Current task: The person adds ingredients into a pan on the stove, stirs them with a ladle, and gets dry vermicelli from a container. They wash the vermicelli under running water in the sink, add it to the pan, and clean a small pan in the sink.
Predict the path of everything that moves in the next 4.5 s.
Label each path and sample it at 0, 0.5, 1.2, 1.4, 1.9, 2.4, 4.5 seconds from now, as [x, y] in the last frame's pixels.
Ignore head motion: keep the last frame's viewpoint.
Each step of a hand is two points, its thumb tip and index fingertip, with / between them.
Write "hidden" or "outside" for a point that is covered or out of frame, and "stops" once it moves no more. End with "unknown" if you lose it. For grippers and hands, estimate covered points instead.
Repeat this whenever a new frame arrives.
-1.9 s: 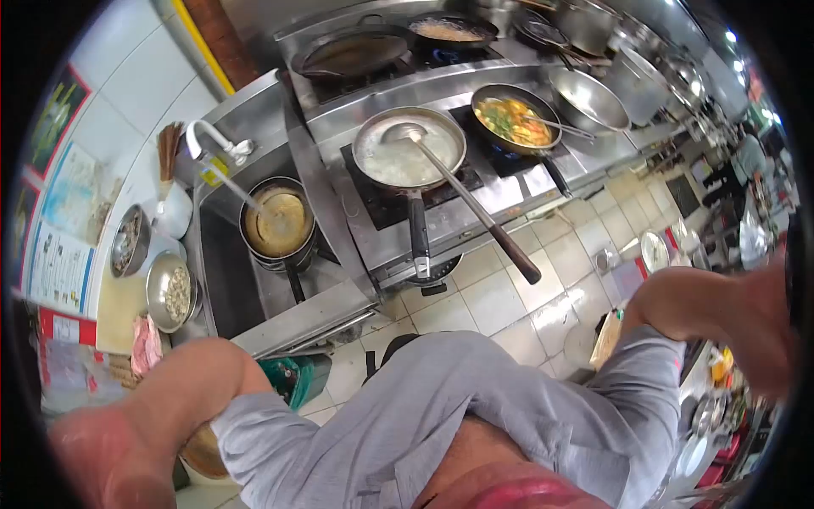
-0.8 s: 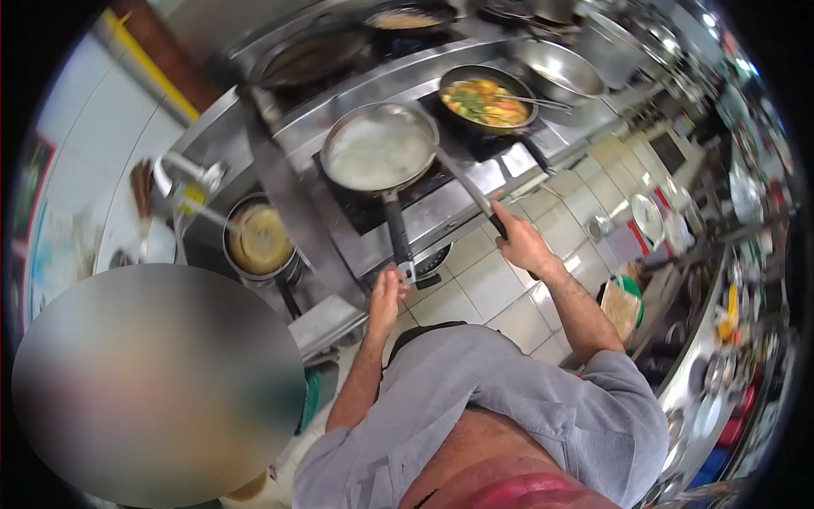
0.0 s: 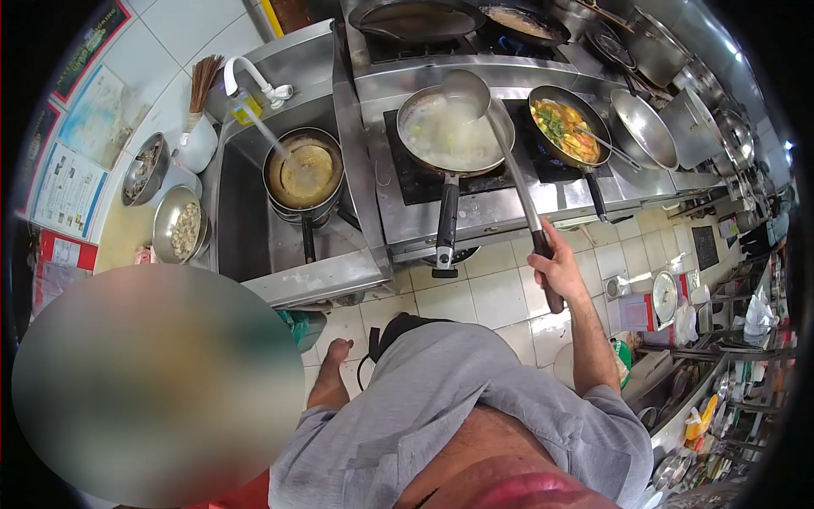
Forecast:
long steel ladle with dark wooden handle: [514, 171] [480, 183] [500, 163] [491, 170] [501, 175] stops
steel bowl of raw shrimp: [144, 169] [144, 169] [144, 169] [144, 169] [143, 173] [131, 184] [167, 257]
left hand: [353, 343]/[349, 344] [365, 322]/[360, 325] [247, 308]/[250, 313] [190, 287]/[195, 290] [125, 199]/[134, 202] [121, 214]/[125, 210] [177, 301]/[186, 294]
right hand: [532, 259]/[538, 222] [514, 229]/[502, 223] [532, 248]/[533, 210] [525, 260]/[518, 218] [289, 213]/[287, 184] [200, 204]/[212, 186] [152, 85]/[162, 70]

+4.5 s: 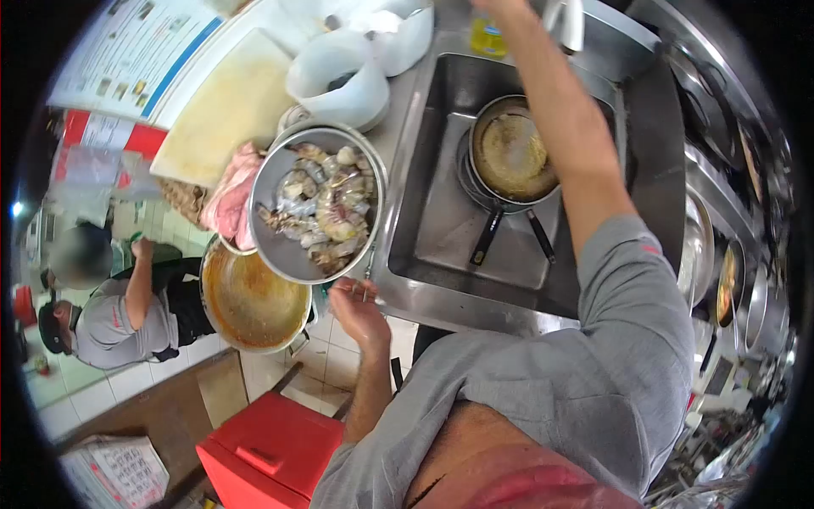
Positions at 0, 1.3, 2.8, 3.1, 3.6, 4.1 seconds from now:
bamboo wok brush: hidden [536, 166] [501, 190] [535, 165] [495, 171] [491, 125]
left hand: [332, 294]/[347, 285] [477, 235]/[469, 234] [454, 223]/[449, 215] stops
right hand: outside [547, 185]/[548, 181] [523, 207]/[518, 202] [537, 184]/[538, 180] [516, 192]/[509, 164] [475, 115]/[484, 117]

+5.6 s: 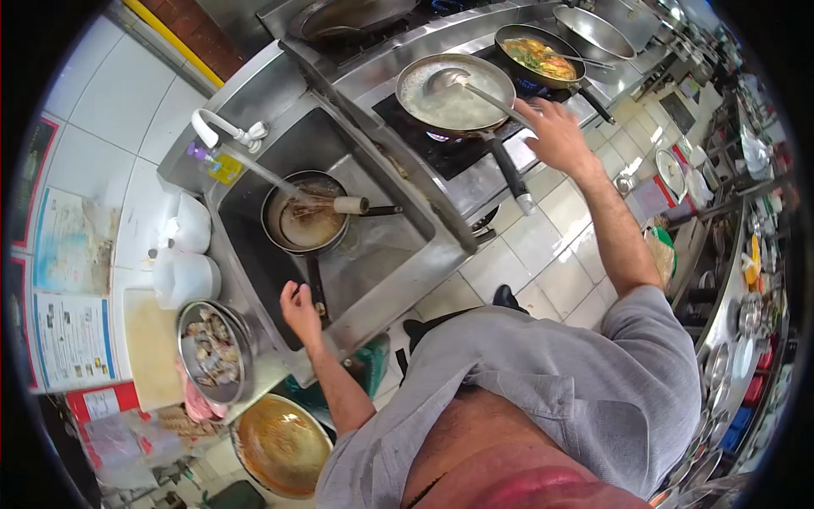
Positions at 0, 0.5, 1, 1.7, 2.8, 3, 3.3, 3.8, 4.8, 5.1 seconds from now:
long steel ladle with dark wooden handle: [502, 107] [552, 133] [546, 129] [547, 104] [545, 99] [543, 99] [550, 128] [550, 106] [568, 122] [571, 124]
silver frying pan with black handle: [455, 95] [455, 95] [455, 95] [455, 95] [472, 94] [474, 92] [477, 91] [481, 93] [485, 89] [486, 88]
left hand: [302, 286]/[291, 282] [477, 257]/[456, 245] [520, 248]/[509, 233] [526, 244]/[515, 228] [524, 200]/[522, 195] [527, 200]/[525, 193] [523, 201]/[522, 197] [514, 224]/[513, 221] [516, 197]/[529, 202] [526, 194]/[532, 194]
right hand: [534, 131]/[516, 97] [591, 181]/[576, 157] [564, 155]/[558, 153] [586, 160]/[574, 124] [590, 154]/[574, 119] [578, 149]/[568, 115] [578, 134]/[581, 142] [591, 166]/[575, 131] [625, 177]/[602, 139] [631, 170]/[608, 143]

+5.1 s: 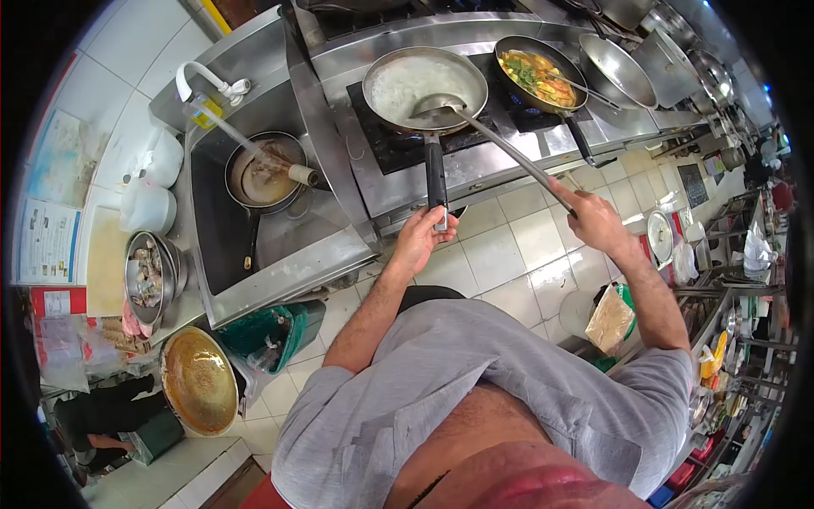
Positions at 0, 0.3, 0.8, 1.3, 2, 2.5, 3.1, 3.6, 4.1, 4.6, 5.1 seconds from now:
long steel ladle with dark wooden handle: [506, 146] [484, 127] [498, 142] [516, 122] [489, 123] [476, 134] [515, 148] [495, 118] [503, 123] [515, 101] [488, 122]
left hand: [436, 208]/[447, 210] [437, 210]/[446, 211] [440, 209]/[452, 208] [439, 210]/[450, 207] [438, 209]/[444, 209] [443, 209]/[453, 206] [405, 215]/[419, 215] [410, 206]/[422, 203] stops
right hand: [576, 217]/[552, 179] [543, 183]/[519, 150] [563, 202]/[537, 164] [544, 179]/[540, 141] [518, 194]/[516, 153] [509, 161]/[503, 158] [575, 213]/[556, 168] [559, 170]/[534, 141] [569, 177]/[543, 147] [563, 157]/[549, 123] [537, 151]/[517, 138]

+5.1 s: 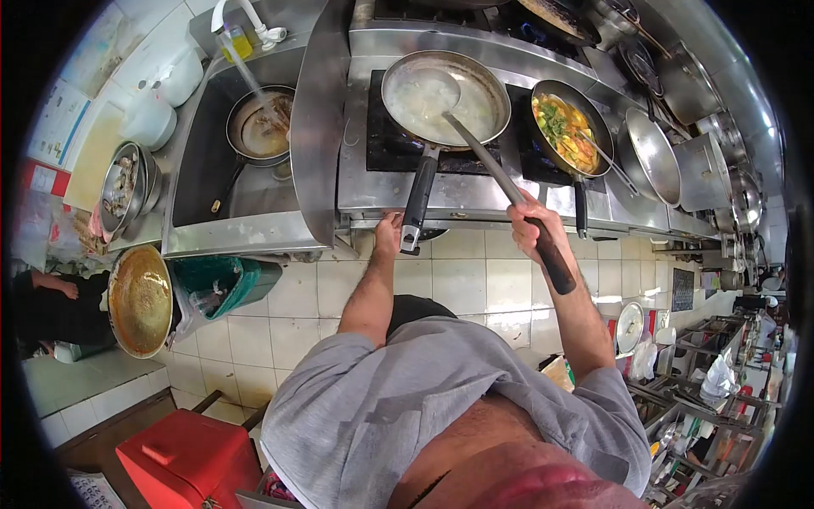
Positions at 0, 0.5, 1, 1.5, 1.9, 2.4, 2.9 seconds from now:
long steel ladle with dark wooden handle: [483, 157] [518, 140] [488, 162] [515, 144] [462, 159] [445, 165] [466, 177]
left hand: [391, 210]/[399, 209] [394, 211]/[398, 210] [390, 208]/[397, 208] [394, 210]/[398, 211] [404, 180]/[427, 202] [433, 199]/[432, 199] [436, 198]/[430, 203]
right hand: [523, 206]/[509, 184] [537, 217]/[543, 174] [517, 212]/[507, 193] [530, 219]/[541, 181] [495, 199]/[490, 201] [439, 267]/[464, 218] [498, 282]/[489, 229]

